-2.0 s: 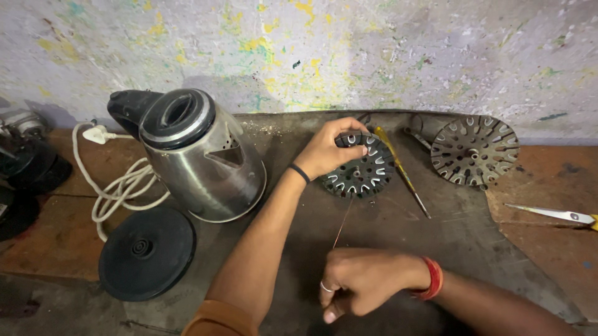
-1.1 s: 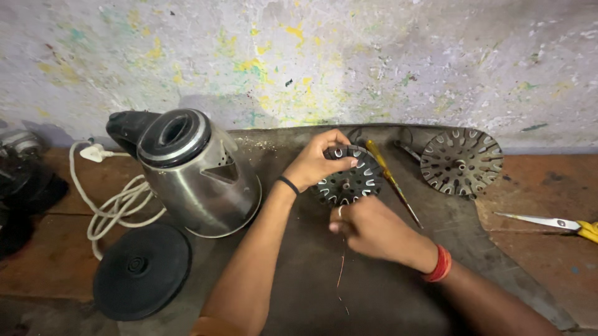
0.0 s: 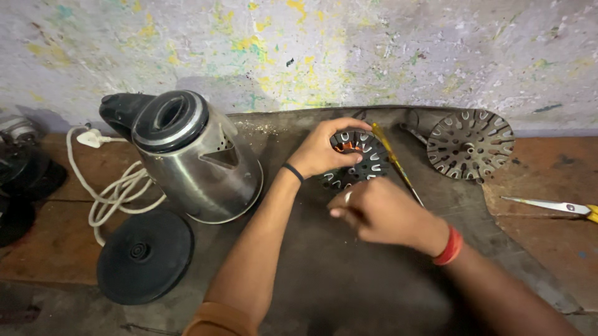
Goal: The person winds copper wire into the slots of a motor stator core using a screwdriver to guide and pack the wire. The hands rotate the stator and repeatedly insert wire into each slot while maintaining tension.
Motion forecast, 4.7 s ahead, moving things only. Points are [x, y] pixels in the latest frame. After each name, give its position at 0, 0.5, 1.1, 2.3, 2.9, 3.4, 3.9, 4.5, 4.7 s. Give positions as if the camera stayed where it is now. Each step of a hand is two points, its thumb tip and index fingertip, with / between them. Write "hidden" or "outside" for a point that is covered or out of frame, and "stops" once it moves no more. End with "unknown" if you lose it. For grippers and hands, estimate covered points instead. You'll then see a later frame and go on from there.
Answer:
thin copper wire: [356, 180] [378, 181] [382, 188] [369, 210] [367, 214] [367, 218] [368, 220] [372, 221] [373, 221]
left hand: [359, 160]/[368, 131] [360, 163]/[372, 124] [370, 156]/[384, 118] [365, 147]/[365, 133] [354, 134]/[358, 137] [349, 127]/[362, 119] [354, 130]/[363, 130] [362, 144]/[360, 139] [362, 145]/[359, 142]
right hand: [344, 214]/[335, 211] [376, 145]/[375, 140] [388, 130]/[384, 132] [384, 130]/[381, 134] [370, 149]/[377, 139] [365, 160]/[368, 151] [363, 162]/[368, 150] [378, 168]/[375, 161] [381, 170]/[375, 164]

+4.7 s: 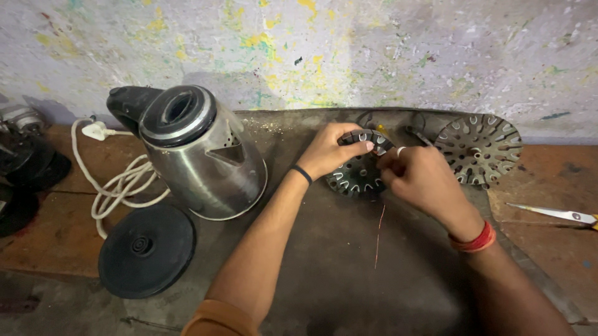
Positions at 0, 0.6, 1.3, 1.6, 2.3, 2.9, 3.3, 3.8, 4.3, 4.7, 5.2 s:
thin copper wire: [379, 224] [387, 230] [390, 235] [381, 237] [359, 252] [344, 250] [342, 250] [346, 248] [342, 229] [342, 226] [344, 224]
yellow-handled screwdriver: [381, 129] [381, 129] [381, 129] [381, 129] [381, 129] [402, 165] [395, 167] [396, 133] stops
left hand: [370, 148]/[366, 144] [369, 147]/[373, 135] [369, 146]/[376, 128] [370, 149]/[374, 131] [369, 151]/[371, 133] [354, 125]/[352, 132] [361, 147]/[364, 135] [366, 146]/[368, 142] stops
right hand: [389, 173]/[383, 166] [389, 185]/[383, 182] [388, 195]/[381, 198] [379, 195]/[372, 196] [357, 237]/[352, 233] [405, 172]/[419, 169] [402, 162]/[415, 160] [379, 158]/[377, 149] [379, 156]/[376, 153] [380, 155]/[375, 152] [383, 158]/[379, 155]

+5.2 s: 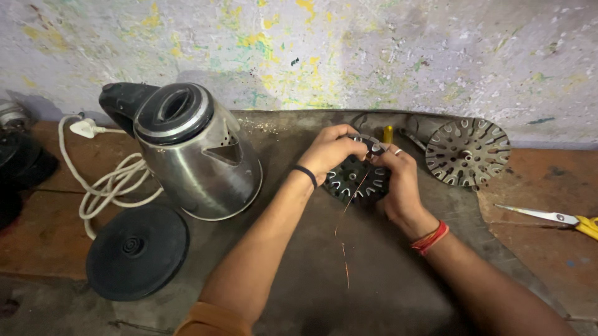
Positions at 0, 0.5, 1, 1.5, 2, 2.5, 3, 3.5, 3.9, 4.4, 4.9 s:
thin copper wire: [338, 224] [338, 225] [339, 226] [340, 226] [339, 227] [341, 228] [343, 220] [342, 239] [349, 216] [370, 200] [388, 185]
left hand: [363, 149]/[364, 145] [360, 152]/[361, 147] [362, 154]/[364, 146] [362, 153]/[363, 146] [361, 155]/[361, 146] [359, 155]/[366, 134] [360, 154]/[367, 132] [362, 159]/[368, 136] [364, 158]/[369, 137] [372, 170]/[375, 139] [374, 156]/[377, 138]
right hand: [378, 159]/[374, 156] [377, 160]/[373, 153] [380, 158]/[378, 155] [376, 159]/[375, 152] [377, 161]/[375, 157] [379, 153]/[375, 154] [368, 155]/[370, 153] [398, 154]/[396, 143] [352, 192]/[352, 178] [368, 181]/[361, 170] [389, 138]/[393, 130]

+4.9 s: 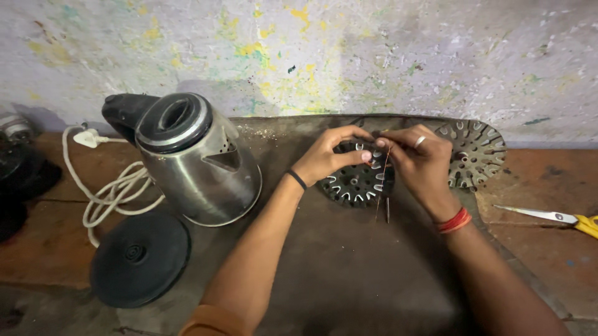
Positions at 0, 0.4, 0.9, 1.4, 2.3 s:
thin copper wire: [382, 187] [379, 187] [379, 190] [380, 194] [375, 211]
right hand: [382, 140]/[385, 132] [381, 137]/[384, 132] [382, 136]/[385, 136] [381, 139]/[382, 133] [385, 155]/[383, 146]

